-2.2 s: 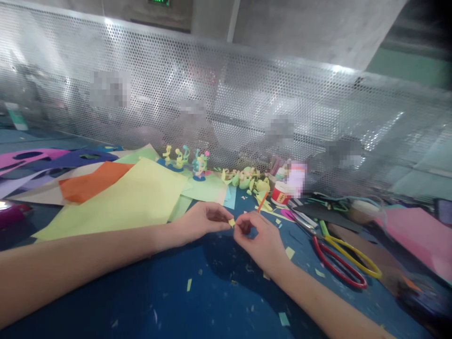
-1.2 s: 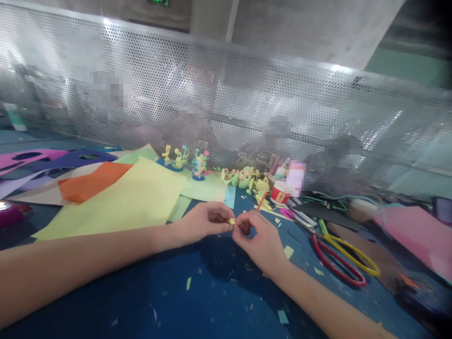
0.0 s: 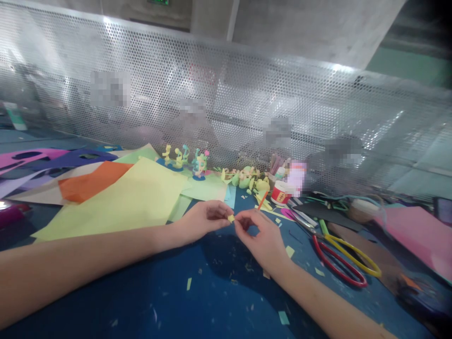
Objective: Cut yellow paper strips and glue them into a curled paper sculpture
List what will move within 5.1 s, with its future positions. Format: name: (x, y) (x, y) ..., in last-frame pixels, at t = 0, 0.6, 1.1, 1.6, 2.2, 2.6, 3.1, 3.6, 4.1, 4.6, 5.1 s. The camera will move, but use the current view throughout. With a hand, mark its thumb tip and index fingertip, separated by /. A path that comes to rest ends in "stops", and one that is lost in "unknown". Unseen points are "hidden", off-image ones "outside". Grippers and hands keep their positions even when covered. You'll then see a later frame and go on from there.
right hand: (240, 223)/(236, 223) (240, 222)/(236, 223) (241, 225)/(238, 226) (239, 219)/(238, 213) (237, 220)/(232, 212) (239, 219)/(235, 215) (238, 225)/(237, 224) (240, 222)/(238, 222) (239, 217)/(235, 214) (238, 222)/(235, 222) (240, 224)/(237, 225)

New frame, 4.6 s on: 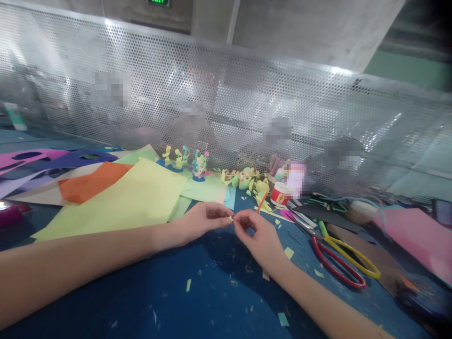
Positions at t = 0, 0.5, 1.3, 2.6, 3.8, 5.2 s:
small folded yellow paper piece: (232, 218) (233, 222) (232, 223) (231, 225) (232, 218) (286, 210)
right hand: (238, 223)/(235, 223) (239, 226)/(237, 226) (237, 227)/(235, 227) (238, 229)/(235, 230) (238, 221)/(235, 221) (288, 211)/(286, 211)

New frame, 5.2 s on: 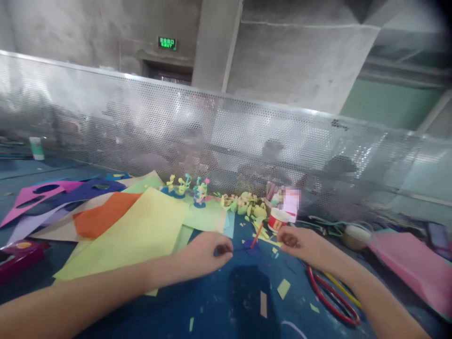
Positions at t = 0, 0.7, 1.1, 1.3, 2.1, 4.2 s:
small folded yellow paper piece: (280, 245) (284, 255) stops
yellow paper sheet: (134, 235) (132, 242) (134, 251) (153, 267) (215, 295) (173, 251)
left hand: (228, 255)/(230, 256) (136, 290)/(168, 253) (162, 277)/(175, 247) (187, 283)/(192, 256) (194, 282)/(204, 273) (186, 285)/(185, 295)
right hand: (281, 247)/(280, 246) (288, 255)/(284, 247) (273, 259)/(273, 260) (249, 296)/(245, 291) (260, 267)/(249, 274) (224, 291)/(223, 274)

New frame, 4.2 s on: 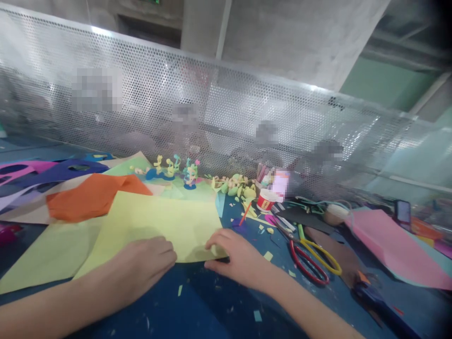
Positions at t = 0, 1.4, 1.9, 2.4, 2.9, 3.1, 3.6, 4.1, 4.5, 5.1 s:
yellow paper sheet: (159, 231) (166, 231) (168, 227) (168, 227) (169, 227) (169, 230) (167, 233) (168, 232) (166, 235) (166, 236)
left hand: (170, 261)/(170, 270) (169, 253)/(194, 251) (175, 257)/(203, 255) (174, 259)/(201, 255) (174, 259)/(201, 255) (174, 261)/(206, 255) (178, 260)/(186, 263) (176, 263)/(192, 267) (163, 268)/(175, 274) (150, 268)/(160, 266)
right hand: (208, 264)/(208, 249) (214, 249)/(222, 250) (210, 247)/(218, 242) (222, 249)/(222, 240) (230, 238)/(226, 238) (215, 245)/(213, 244) (211, 251)/(214, 251) (214, 255)/(197, 258) (214, 258)/(201, 263) (208, 260)/(191, 254)

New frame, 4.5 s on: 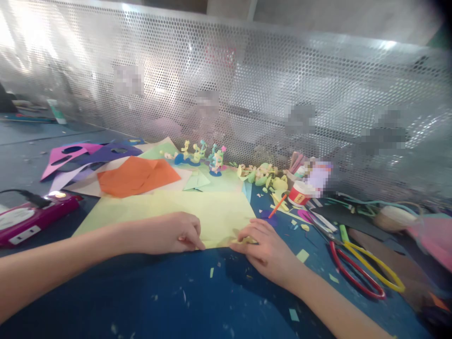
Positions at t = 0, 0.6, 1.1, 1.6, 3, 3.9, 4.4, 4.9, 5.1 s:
left hand: (196, 249)/(207, 256) (184, 247)/(193, 246) (181, 246)/(191, 244) (180, 248)/(191, 250) (151, 247)/(160, 246) (132, 258)/(158, 246) (133, 259)/(157, 246) (133, 259)/(158, 246) (129, 256)/(158, 247)
right hand: (245, 247)/(232, 249) (240, 248)/(222, 239) (241, 249)/(222, 243) (235, 253)/(211, 248) (197, 263)/(172, 252) (197, 261)/(172, 254) (253, 256)/(231, 247) (282, 249)/(265, 243) (282, 249)/(265, 243)

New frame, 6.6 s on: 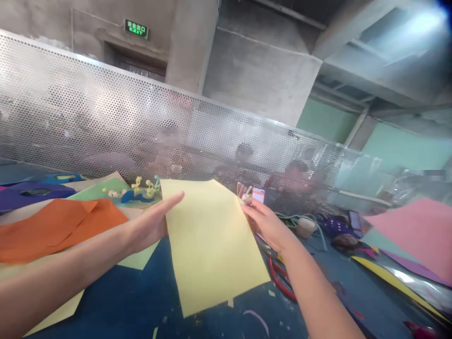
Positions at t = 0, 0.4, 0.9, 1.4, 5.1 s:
yellow paper sheet: (210, 243) (200, 247) (205, 253) (203, 239) (160, 186)
red and yellow scissors: (279, 271) (279, 271) (279, 271) (279, 271) (239, 237)
left hand: (181, 192)/(198, 201) (191, 207)/(196, 209) (191, 209)/(199, 212) (180, 201)/(186, 201) (141, 179)/(145, 177)
right hand: (242, 205)/(242, 207) (248, 204)/(236, 208) (244, 202)/(245, 206) (236, 206)/(236, 213) (234, 228)/(229, 247)

